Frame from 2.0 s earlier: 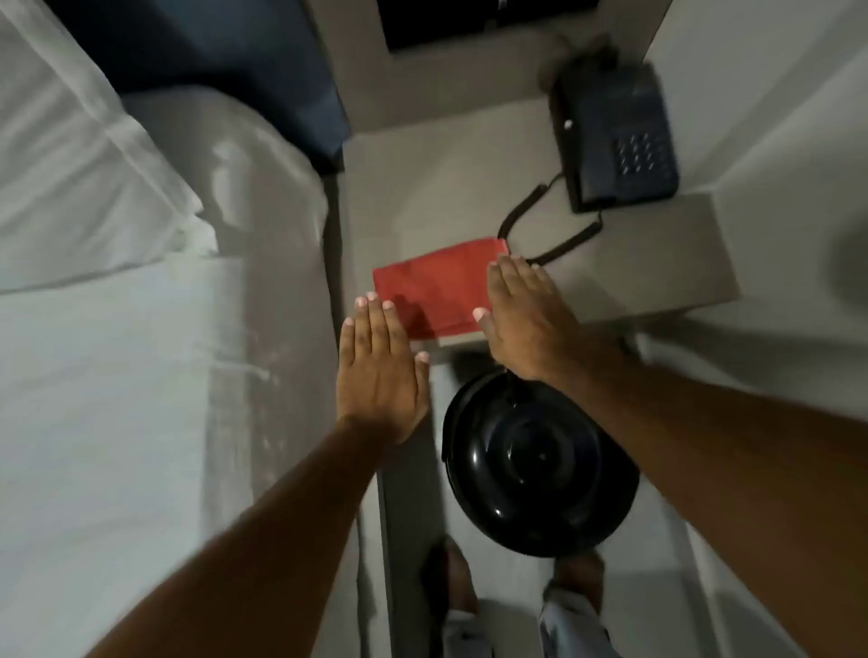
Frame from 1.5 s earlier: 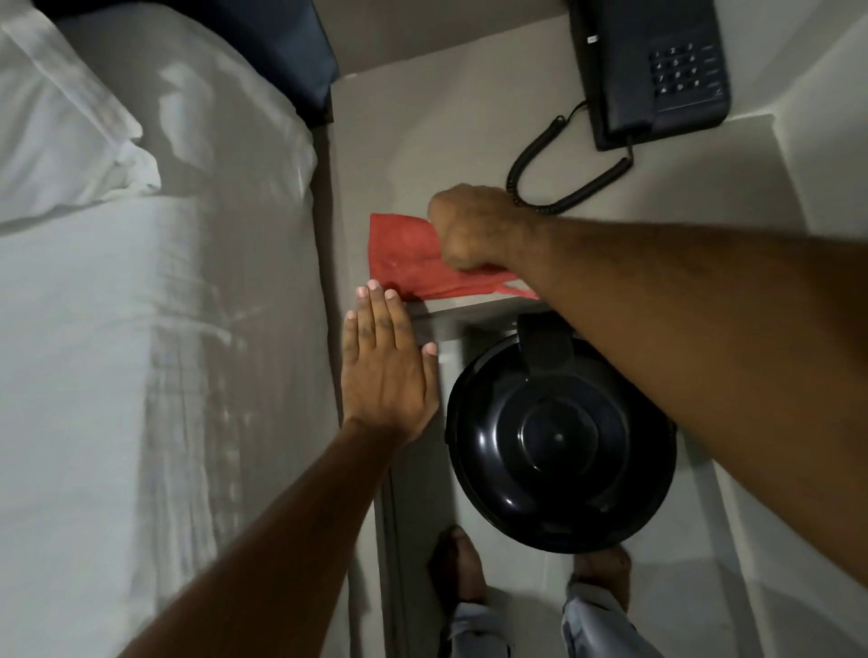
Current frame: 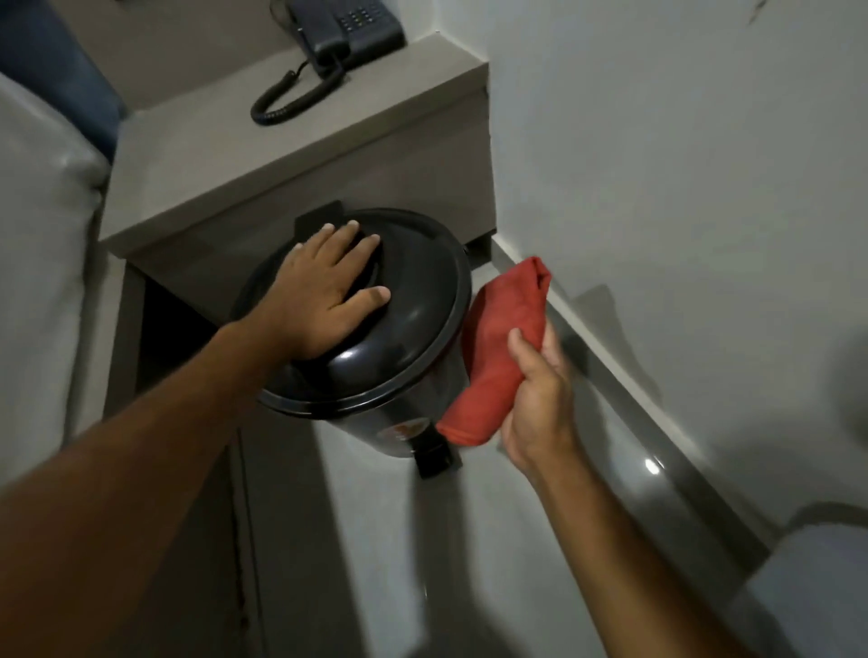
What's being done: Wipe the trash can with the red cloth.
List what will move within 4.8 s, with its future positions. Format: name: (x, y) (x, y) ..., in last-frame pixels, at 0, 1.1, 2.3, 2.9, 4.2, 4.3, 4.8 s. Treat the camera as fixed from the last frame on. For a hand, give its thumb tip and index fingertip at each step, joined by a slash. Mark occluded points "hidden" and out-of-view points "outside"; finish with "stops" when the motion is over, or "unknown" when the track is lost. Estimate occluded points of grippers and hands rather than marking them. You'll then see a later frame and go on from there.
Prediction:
red cloth: (496, 347) (564, 362) (478, 333) (480, 337) (476, 358) (466, 329) (474, 331)
black pedal trash can: (373, 332) (407, 328) (395, 328) (396, 316) (384, 314) stops
left hand: (385, 289)/(372, 238) (381, 280)/(372, 226) (418, 251)/(353, 227) (411, 265)/(379, 212) (420, 248)/(371, 208) (422, 248)/(371, 208) (425, 230)/(354, 215)
right hand: (511, 329)/(514, 296) (583, 348)/(574, 333) (484, 300)/(454, 300) (474, 340)/(465, 334) (476, 345)/(475, 340) (452, 327)/(452, 315) (476, 321)/(460, 314)

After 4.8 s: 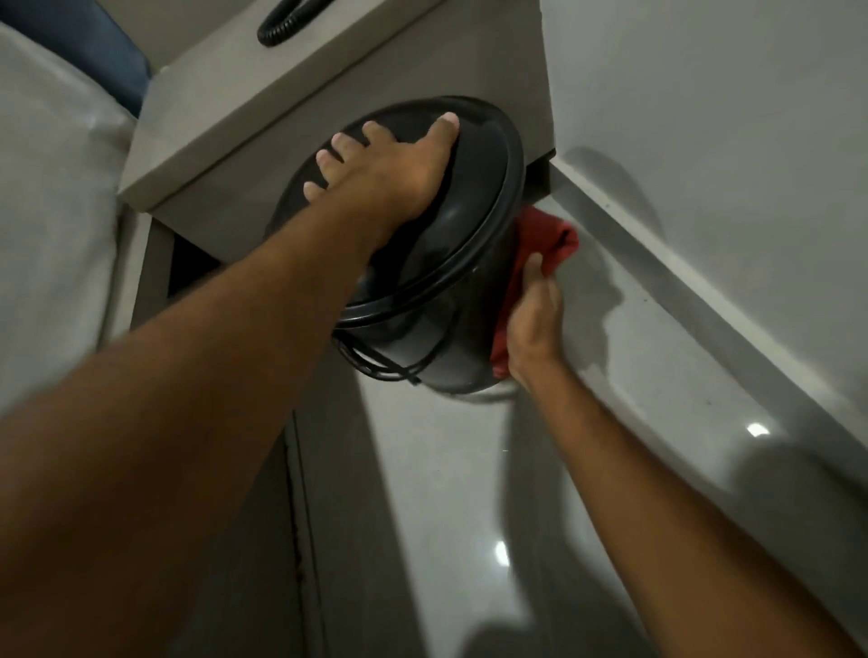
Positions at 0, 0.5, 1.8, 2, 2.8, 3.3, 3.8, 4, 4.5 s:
red cloth: (526, 265) (506, 357) (522, 321) (540, 297) (526, 352) (523, 341) (515, 335) (486, 322) (481, 321)
left hand: (455, 132)/(373, 133) (420, 168)/(388, 126) (438, 150)/(393, 120) (434, 129)/(365, 134) (445, 133)/(355, 174) (444, 166)/(387, 130) (424, 149)/(372, 161) (406, 176)/(382, 132) (403, 155)/(353, 148)
right hand: (529, 254)/(510, 249) (487, 355)/(475, 369) (481, 333)/(485, 298) (511, 301)/(528, 265) (501, 397)/(538, 329) (511, 314)/(523, 279) (481, 369)/(529, 305) (441, 386)/(483, 321) (446, 377)/(493, 306)

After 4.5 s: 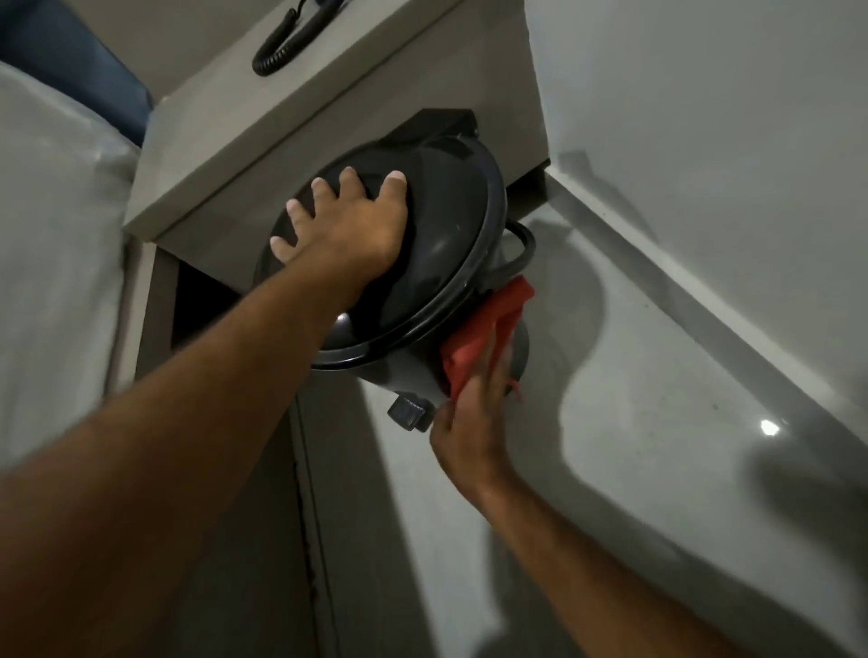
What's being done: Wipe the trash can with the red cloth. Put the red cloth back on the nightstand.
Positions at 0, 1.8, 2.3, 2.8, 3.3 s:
red cloth: (480, 336) (422, 406) (53, 200) hidden (104, 27)
black pedal trash can: (404, 269) (388, 268) (293, 166) stops
left hand: (396, 179)/(347, 172) (404, 157)/(336, 172) outside/(189, 300) unknown
right hand: (448, 393)/(491, 320) (408, 413)/(443, 381) unknown

